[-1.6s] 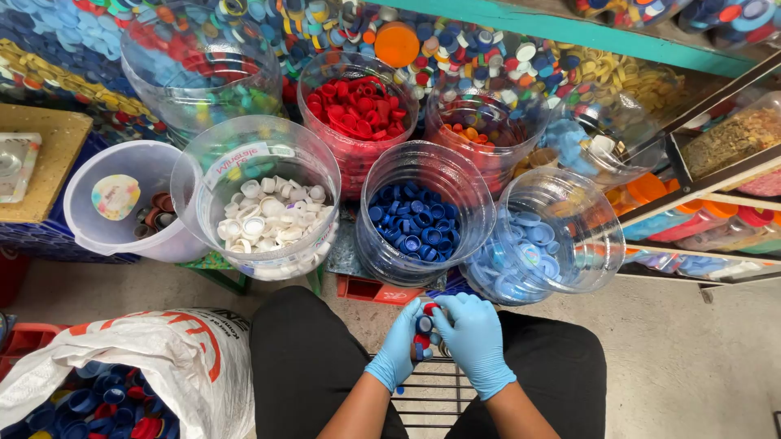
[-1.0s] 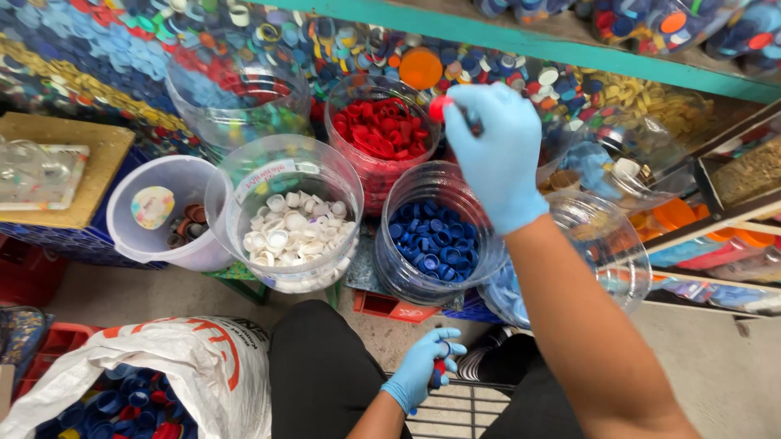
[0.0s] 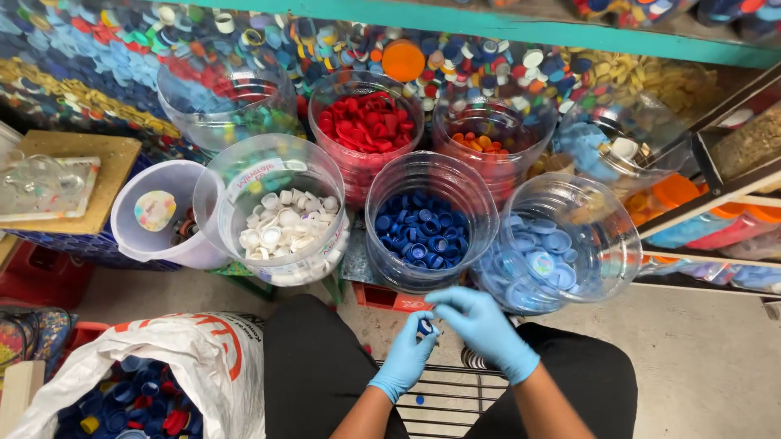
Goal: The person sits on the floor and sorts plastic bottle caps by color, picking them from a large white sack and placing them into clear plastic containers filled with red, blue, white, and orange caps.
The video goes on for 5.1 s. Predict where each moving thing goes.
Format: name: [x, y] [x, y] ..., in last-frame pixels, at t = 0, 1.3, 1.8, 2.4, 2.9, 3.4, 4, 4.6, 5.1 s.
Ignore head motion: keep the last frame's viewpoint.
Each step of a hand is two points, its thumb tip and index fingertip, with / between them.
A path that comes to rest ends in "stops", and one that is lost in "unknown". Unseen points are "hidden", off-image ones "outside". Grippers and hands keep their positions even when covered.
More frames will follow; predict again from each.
handful of mixed bottle caps: [425, 328] hidden hidden [432, 350] [428, 344] [428, 343] [429, 346] [427, 351] [439, 355]

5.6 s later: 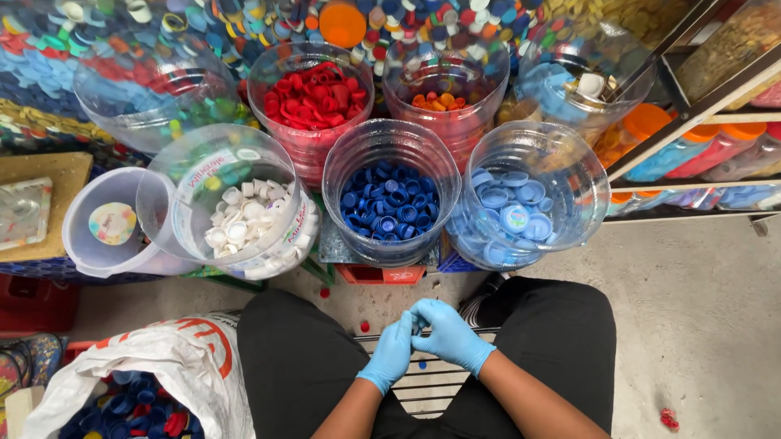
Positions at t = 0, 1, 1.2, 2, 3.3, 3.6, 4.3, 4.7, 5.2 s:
handful of mixed bottle caps: [419, 326] [410, 326] [410, 327] [416, 327] [413, 340] stops
left hand: [409, 312]/[413, 340] [400, 306]/[416, 329] [400, 304]/[413, 335] [406, 312]/[416, 334] [400, 316]/[418, 331] [396, 311]/[411, 335] [395, 311]/[413, 331] [404, 312]/[418, 330] [398, 309]/[419, 320]
right hand: [411, 335]/[416, 327] [404, 328]/[402, 317] [404, 330]/[401, 316] [405, 334]/[405, 322] [409, 340]/[410, 333] [402, 334]/[412, 335] [405, 331]/[402, 324] [410, 336]/[411, 330] [401, 330]/[408, 330]

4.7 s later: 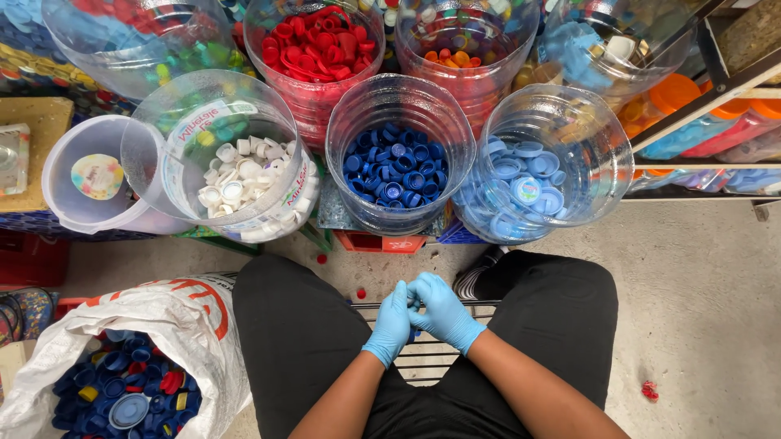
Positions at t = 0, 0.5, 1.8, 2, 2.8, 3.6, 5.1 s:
left hand: [403, 282]/[416, 300] [397, 279]/[418, 291] [386, 272]/[410, 288] [384, 273]/[402, 289] [406, 268]/[420, 280] [400, 271]/[413, 283] [397, 263]/[411, 291]
right hand: [409, 307]/[410, 301] [400, 300]/[407, 300] [397, 297]/[396, 292] [395, 298]/[397, 297] [399, 300]/[404, 299] [397, 289]/[402, 293] [359, 235]/[349, 230]

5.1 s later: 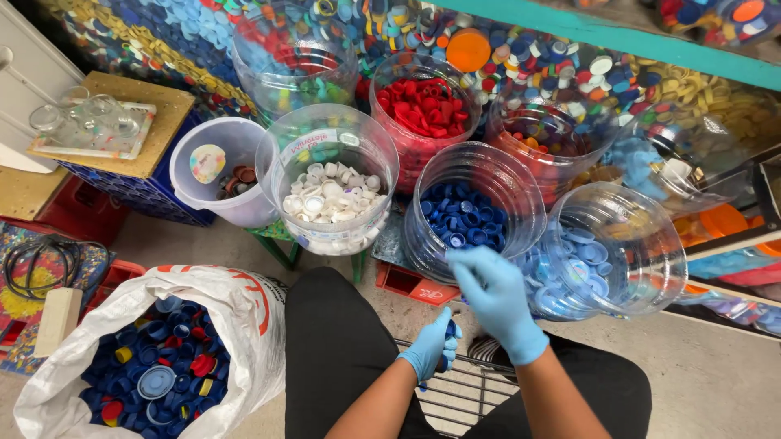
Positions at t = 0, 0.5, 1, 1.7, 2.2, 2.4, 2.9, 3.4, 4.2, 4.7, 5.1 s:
handful of mixed bottle caps: [449, 340] [450, 348] [442, 361] [442, 362] [445, 342] [459, 339] [474, 328] [463, 320] [458, 317] [341, 207] [175, 132]
left hand: [447, 306]/[456, 336] [451, 309]/[460, 339] [450, 302]/[471, 339] [452, 304]/[472, 340] [433, 288]/[460, 308] [439, 281]/[473, 300] [474, 294]/[484, 293] [462, 293]/[474, 295] [452, 284]/[460, 308] [333, 185]/[337, 192] [155, 104]/[167, 124]
right hand: [454, 266]/[446, 260] [449, 341]/[448, 305] [483, 281]/[485, 257] [515, 171]/[534, 131] [466, 318]/[460, 303] [458, 352]/[450, 327] [481, 319]/[480, 290] [514, 258]/[516, 229] [519, 280]/[511, 265] [440, 343]/[430, 332] [430, 345]/[419, 337]

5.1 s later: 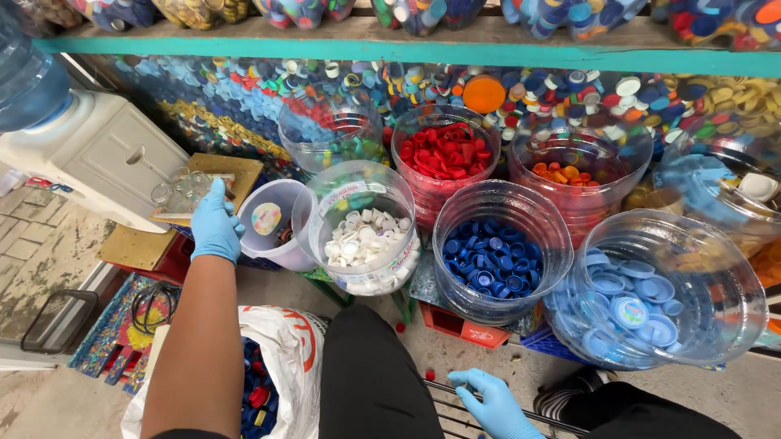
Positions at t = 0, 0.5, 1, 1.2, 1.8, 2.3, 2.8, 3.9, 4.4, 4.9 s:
handful of mixed bottle caps: [229, 198] [263, 212] hidden hidden hidden hidden hidden hidden hidden hidden
left hand: [214, 179]/[224, 191] [237, 168]/[266, 173] [412, 178]/[414, 176] [432, 177]/[440, 171] [394, 154]/[369, 118] [222, 353]/[228, 345] [282, 388]/[266, 375] [252, 368]/[242, 359] [268, 378]/[257, 349] [258, 369]/[256, 364]
right hand: [459, 386]/[448, 377] [461, 388]/[450, 381] [460, 394]/[449, 384] [461, 396]/[453, 383] [460, 396]/[452, 382] [467, 392]/[465, 382] [465, 400]/[464, 387] stops

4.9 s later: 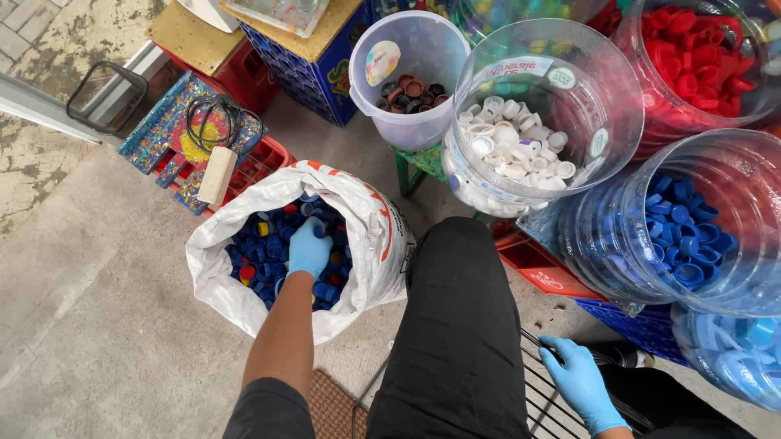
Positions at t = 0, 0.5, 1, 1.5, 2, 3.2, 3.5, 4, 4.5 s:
handful of mostly blue bottle caps: [317, 228] [276, 231] [283, 232] [304, 204] [305, 246] [575, 333] [578, 334] [583, 336] [586, 336]
dark blue bottle cap: hidden hidden hidden hidden hidden [643, 368] outside hidden hidden
left hand: [325, 238]/[323, 232] [291, 218]/[277, 219] [288, 212]/[283, 211] [301, 175]/[291, 183] [291, 232]/[292, 232] [589, 310]/[586, 310] [594, 310]/[595, 310] [601, 312]/[597, 310] [598, 315]/[598, 318]
right hand: [541, 351]/[541, 337] [540, 350]/[539, 337] [546, 345]/[550, 328] [561, 340]/[557, 324] [561, 344]/[557, 328] [643, 371]/[646, 357] outside [771, 329]/outside [585, 359]/[606, 341]

